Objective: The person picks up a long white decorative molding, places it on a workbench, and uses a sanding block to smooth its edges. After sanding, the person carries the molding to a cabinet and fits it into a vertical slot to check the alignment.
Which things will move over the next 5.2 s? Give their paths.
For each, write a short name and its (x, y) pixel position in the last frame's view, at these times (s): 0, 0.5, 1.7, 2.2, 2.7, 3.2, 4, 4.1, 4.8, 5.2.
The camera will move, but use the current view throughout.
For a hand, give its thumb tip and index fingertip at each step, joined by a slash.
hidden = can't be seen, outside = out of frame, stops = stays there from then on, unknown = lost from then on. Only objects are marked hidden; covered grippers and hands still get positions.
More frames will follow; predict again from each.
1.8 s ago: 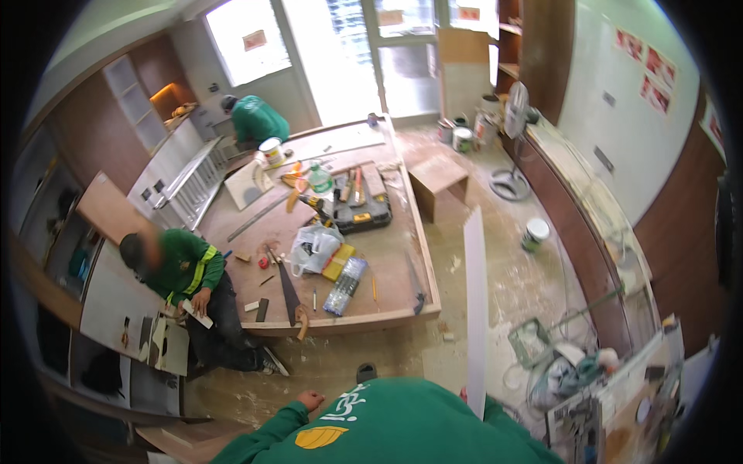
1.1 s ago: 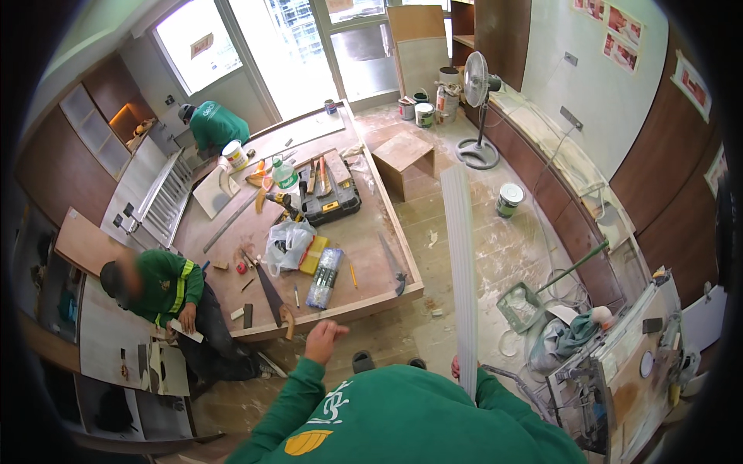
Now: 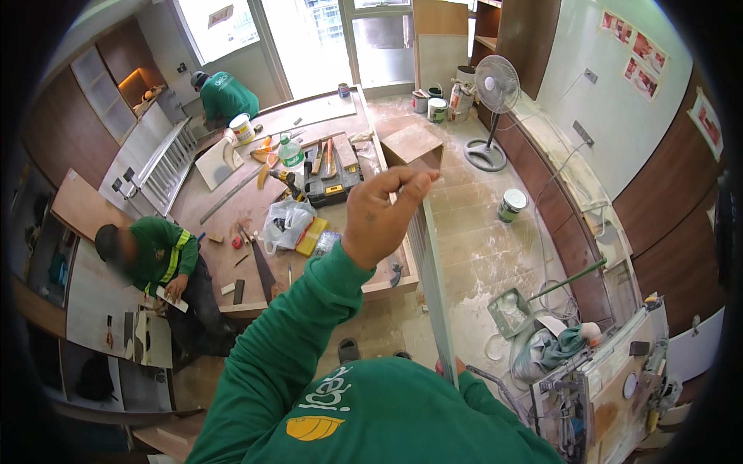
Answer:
long white fluted molding: (433, 278) (588, 233) (605, 260) (557, 343) (500, 356) (479, 362) (495, 328) (499, 331) (476, 223) (429, 212)
left hand: (422, 181)/(427, 168) (486, 277)/(484, 226) (506, 347)/(528, 301) (389, 326)/(389, 302) (337, 239)/(343, 241) (319, 250)/(321, 249) (323, 257)/(330, 252) (333, 264)/(336, 257) (358, 351)/(364, 358) (356, 356)/(363, 364)
right hand: (443, 347)/(438, 368) (475, 317)/(459, 332) (536, 276)/(516, 274) (609, 308)/(600, 318) (645, 377)/(631, 393) (643, 379)/(603, 412) (640, 299)/(636, 314) (637, 276)/(636, 289) (577, 128)/(561, 123) (544, 98)/(517, 83)

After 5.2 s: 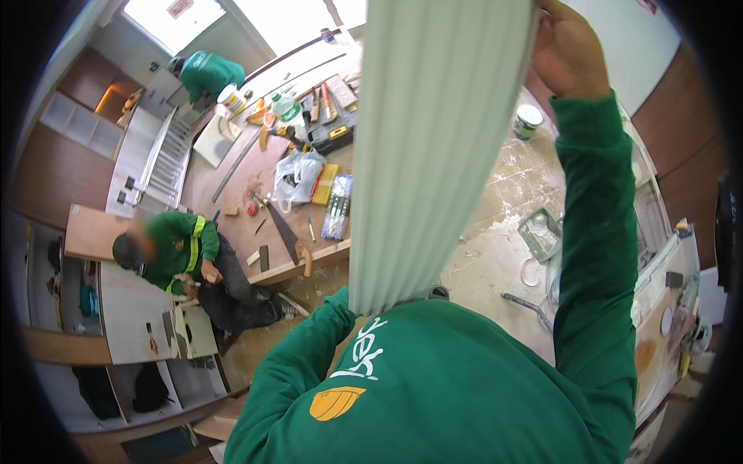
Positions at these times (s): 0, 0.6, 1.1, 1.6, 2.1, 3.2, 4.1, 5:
long white fluted molding: (435, 133) (455, 48) (399, 1) (354, 56) (533, 188) (665, 338) hidden hidden
left hand: (388, 303)/(396, 311) (376, 249)/(382, 251) (391, 158)/(396, 133) (326, 118)/(348, 90) (431, 48)/(498, 50) unknown
right hand: outside (539, 14)/(534, 22) (515, 51)/(506, 61) (491, 199)/(461, 198) (488, 406)/(466, 394) (522, 412)/(523, 402) outside outside

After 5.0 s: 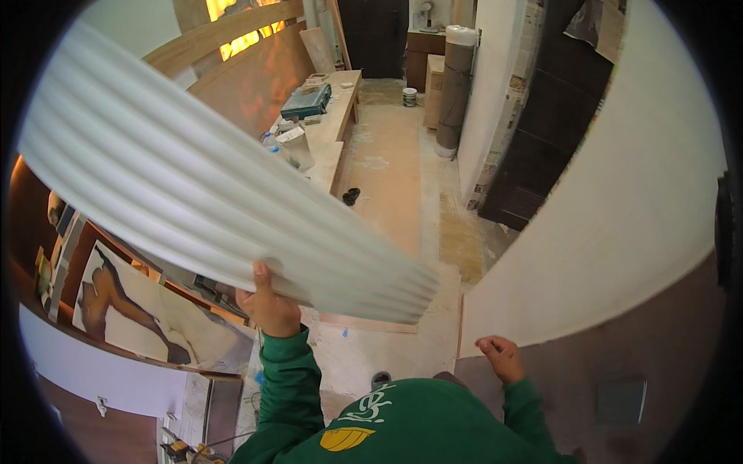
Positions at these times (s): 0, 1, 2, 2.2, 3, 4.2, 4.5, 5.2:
long white fluted molding: (215, 203) (411, 46) (349, 84) (346, 96) (345, 112) (342, 119) stops
left hand: (258, 264)/(252, 246) (391, 53)/(383, 53) (340, 108)/(339, 118) (336, 117)/(334, 126) (330, 132)/(327, 140) (324, 137)/(321, 139) (327, 135)/(322, 133) (339, 135)/(332, 131)
right hand: (478, 344)/(475, 345) (431, 65)/(433, 65) (359, 90)/(360, 91) (356, 104)/(357, 106) (351, 117)/(352, 120) (352, 120)/(353, 122) (350, 120)/(353, 121) (345, 136)/(351, 135)

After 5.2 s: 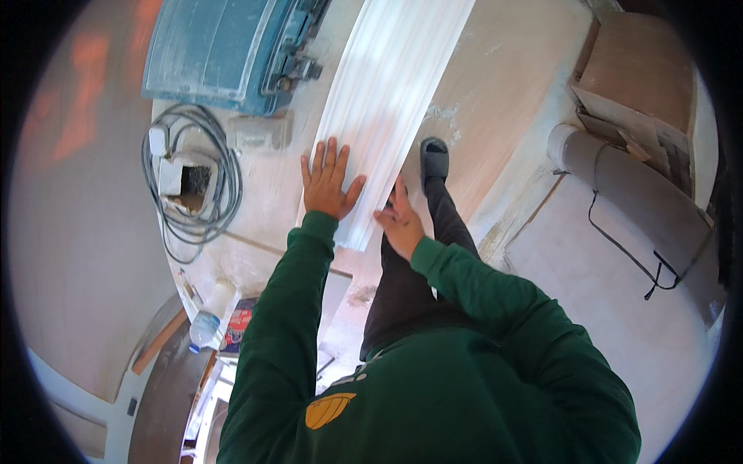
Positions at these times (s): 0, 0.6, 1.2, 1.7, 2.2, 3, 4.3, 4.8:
long white fluted molding: (392, 81) (413, 30) (417, 17) (416, 29) (401, 48) (390, 66) (383, 70) (382, 77)
wooden hand plane: outside outside outside outside outside hidden (471, 36) (467, 35)
right hand: (375, 213)/(399, 174) (422, 77)/(425, 60) (425, 78)/(438, 50) (414, 73)/(423, 52) outside outside (467, 26)/(457, 23) (476, 6)/(462, 3)

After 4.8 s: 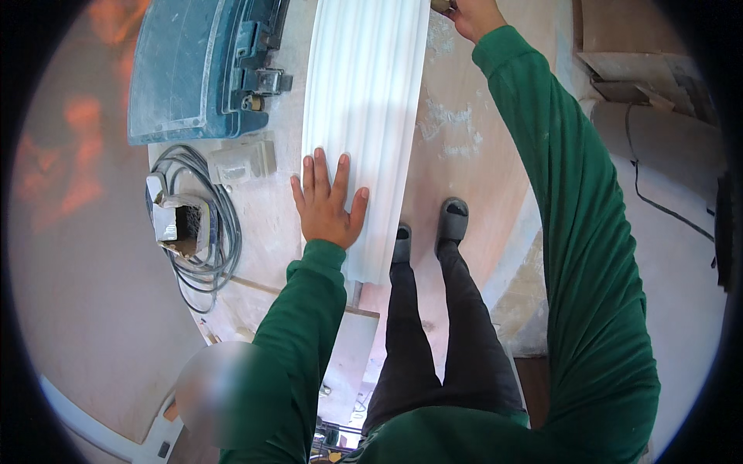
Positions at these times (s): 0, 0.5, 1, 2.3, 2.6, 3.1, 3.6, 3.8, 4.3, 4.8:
long white fluted molding: (365, 75) (365, 83) (361, 99) hidden (360, 145) (358, 140) (364, 91) (366, 74) (365, 80) (364, 86)
wooden hand plane: (441, 5) (439, 26) (433, 63) (413, 206) (403, 248) (412, 276) (446, 70) (444, 18) outside (445, 4)
right hand: outside (440, 7)/(424, 9) (434, 49)/(419, 47) (405, 221)/(404, 208) (395, 264)/(397, 250) (410, 286)/(408, 271) (449, 71)/(440, 69) (447, 18)/(438, 20) outside outside

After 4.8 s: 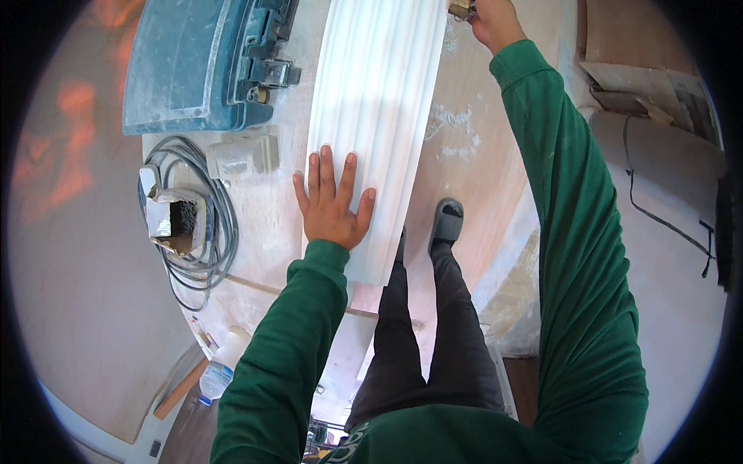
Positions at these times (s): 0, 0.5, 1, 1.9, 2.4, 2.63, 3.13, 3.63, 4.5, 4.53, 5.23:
long white fluted molding: (373, 84) (372, 91) (370, 111) (366, 148) (369, 137) (371, 127) (379, 98) (391, 110) stops
wooden hand plane: (461, 7) (451, 46) (439, 103) (404, 251) (415, 295) (457, 277) (479, 271) (488, 255) (446, 249) (445, 248) (471, 236)
right hand: outside (457, 23)/(442, 27) (439, 99)/(430, 99) (397, 263)/(399, 248) (412, 305)/(413, 288) (453, 288)/(451, 274) (480, 279)/(474, 266) (493, 265)/(479, 252) (478, 264)/(470, 257) (480, 261)/(473, 255) (487, 251)/(468, 240)

